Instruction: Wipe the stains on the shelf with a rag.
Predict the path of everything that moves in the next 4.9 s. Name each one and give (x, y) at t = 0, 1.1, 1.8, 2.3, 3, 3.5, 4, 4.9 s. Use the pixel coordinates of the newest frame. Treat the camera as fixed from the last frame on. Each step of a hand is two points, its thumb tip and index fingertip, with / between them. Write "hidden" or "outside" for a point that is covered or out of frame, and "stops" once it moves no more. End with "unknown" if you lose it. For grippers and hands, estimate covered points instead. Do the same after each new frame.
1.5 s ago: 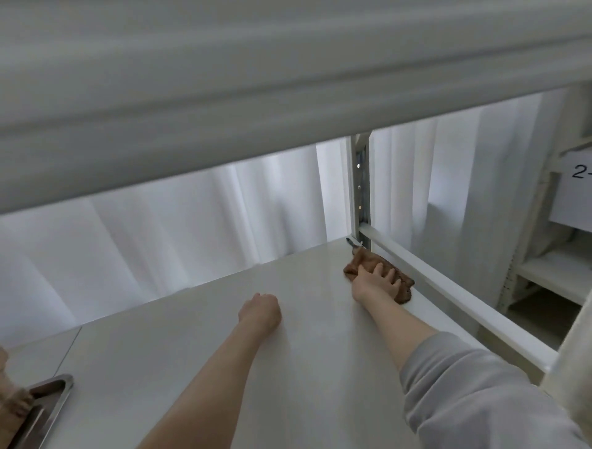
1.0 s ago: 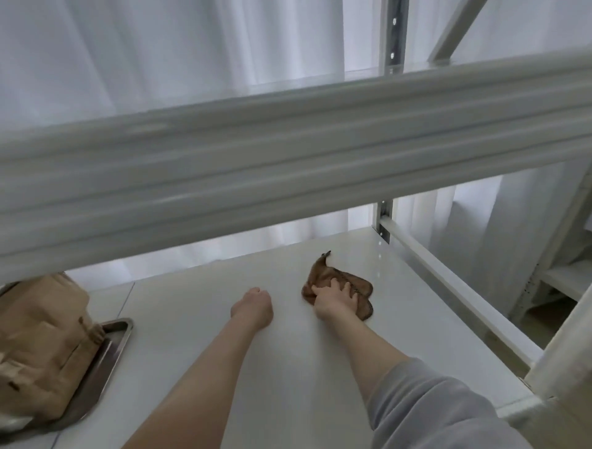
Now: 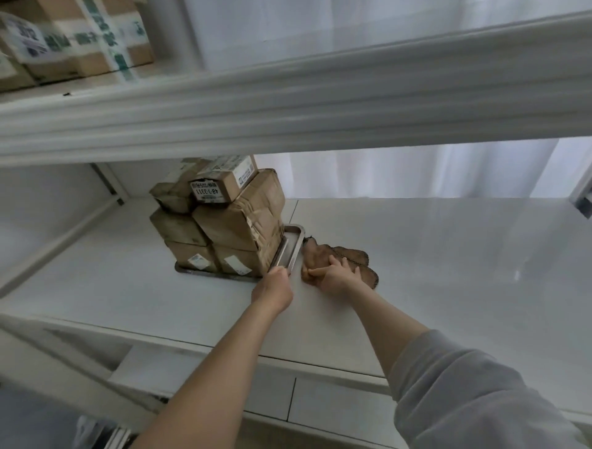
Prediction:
brown rag: (339, 263) (351, 287) (370, 310) (308, 315) (405, 337) outside (535, 276) outside
left hand: (282, 282)/(286, 274) (279, 290)/(281, 285) (301, 308)/(305, 298) (265, 308)/(274, 292) (387, 332)/(396, 333) (519, 334)/(509, 324) (508, 277)/(509, 277) (587, 349)/outside
right hand: (309, 277)/(304, 272) (329, 303)/(318, 294) (359, 323)/(344, 314) (265, 347)/(262, 334) (405, 366)/(381, 361) outside (517, 292)/(497, 279) outside

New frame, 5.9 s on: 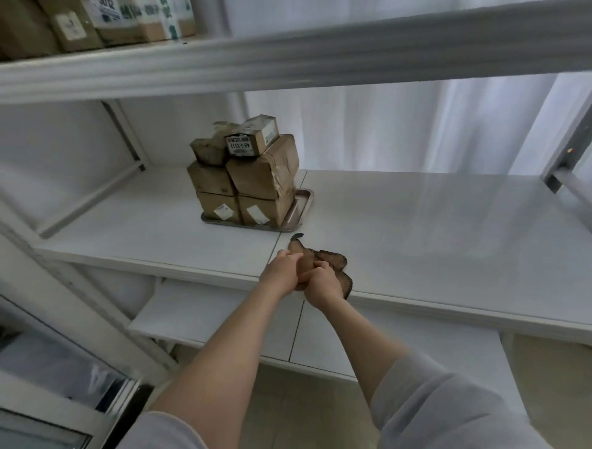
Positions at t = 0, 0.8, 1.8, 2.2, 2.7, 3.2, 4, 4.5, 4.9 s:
brown rag: (319, 265) (284, 251) (324, 287) (358, 260) (288, 246) (318, 285) (484, 315) outside outside
left hand: (290, 271)/(300, 251) (247, 251)/(252, 245) (294, 254)/(301, 249) (280, 256)/(290, 253) (254, 252)/(258, 245) (301, 271)/(302, 276) (487, 307)/(481, 301) outside outside
right hand: (303, 287)/(305, 276) (295, 252)/(279, 254) (339, 273)/(317, 273) (348, 269)/(340, 251) (279, 259)/(268, 249) (325, 287)/(316, 291) (482, 301)/(466, 287) outside outside

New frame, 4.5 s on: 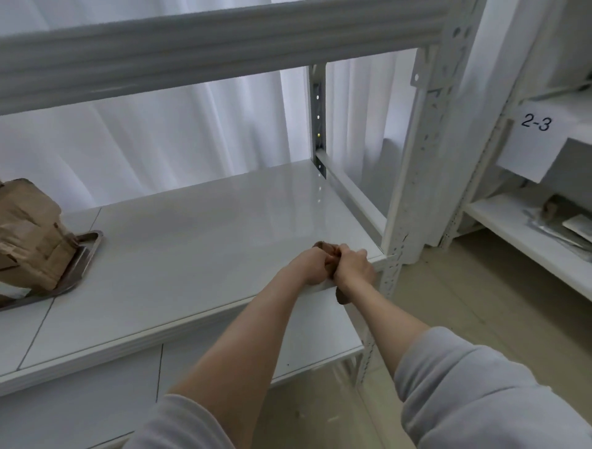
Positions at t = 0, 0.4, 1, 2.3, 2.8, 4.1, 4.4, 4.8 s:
brown rag: (333, 264) (341, 260) (189, 321) (122, 232) (125, 239) (117, 209) (140, 244) (140, 261)
left hand: (330, 270)/(333, 272) (330, 264)/(332, 264) (165, 289)/(169, 291) (100, 202)/(108, 220) (101, 207)/(100, 207) (47, 186)/(54, 178) (98, 238)/(94, 239) (105, 289)/(93, 287)
right hand: (339, 256)/(342, 253) (344, 252)/(346, 248) (177, 312)/(180, 306) (119, 236)/(118, 219) (131, 207)/(133, 211) (167, 176)/(157, 167) (180, 215)/(181, 207) (176, 243)/(178, 242)

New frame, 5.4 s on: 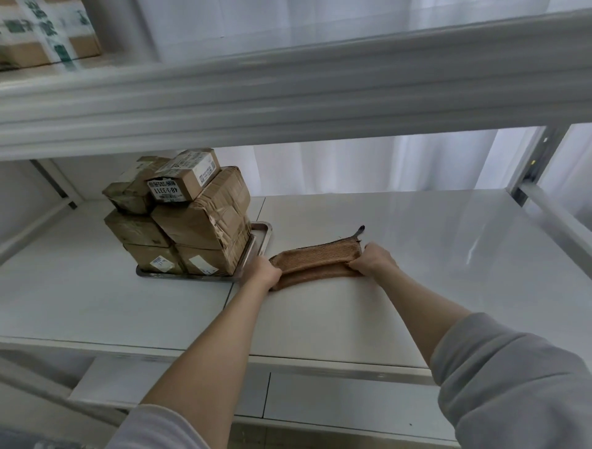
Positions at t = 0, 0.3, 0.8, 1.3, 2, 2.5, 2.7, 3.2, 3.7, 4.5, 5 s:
brown rag: (315, 262) (316, 262) (319, 273) (337, 271) (318, 270) (319, 263) (321, 267) (315, 267) (309, 267) (252, 272) (252, 241)
left hand: (277, 269)/(270, 272) (277, 280)/(266, 275) (271, 283)/(264, 284) (325, 260)/(320, 262) (298, 267)/(296, 270) (328, 299)/(316, 272) (320, 277)/(313, 270) (306, 252)/(292, 241) (302, 263)/(284, 246) (250, 267)/(242, 272) (152, 267)/(148, 271)
right hand: (351, 262)/(362, 255) (366, 264)/(366, 265) (372, 272)/(371, 268) (364, 272)/(370, 271) (332, 262)/(335, 266) (336, 274)/(329, 267) (333, 271)/(325, 258) (328, 256)/(339, 271) (317, 267)/(313, 261) (253, 280)/(262, 272) (249, 243)/(265, 236)

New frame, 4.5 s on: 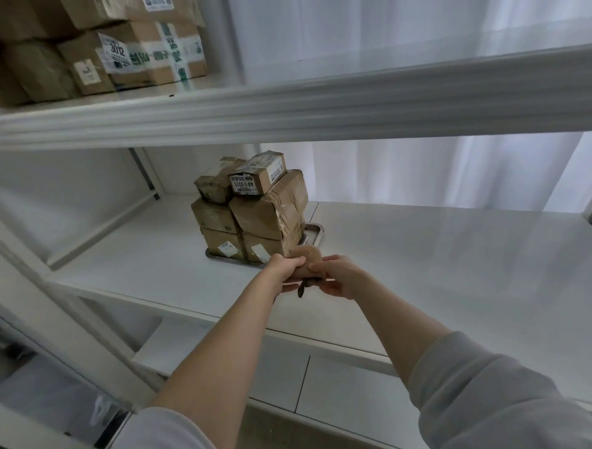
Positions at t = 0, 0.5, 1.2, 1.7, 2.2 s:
brown rag: (306, 263) (307, 237) (314, 234) stops
left hand: (306, 258)/(297, 263) (221, 250)/(217, 253) (209, 251)/(211, 254) (216, 250)/(218, 251) (216, 250)/(213, 250)
right hand: (307, 269)/(315, 265) (305, 238)/(319, 235) (307, 245)/(309, 243) (309, 251)/(313, 246) (307, 239)/(311, 259)

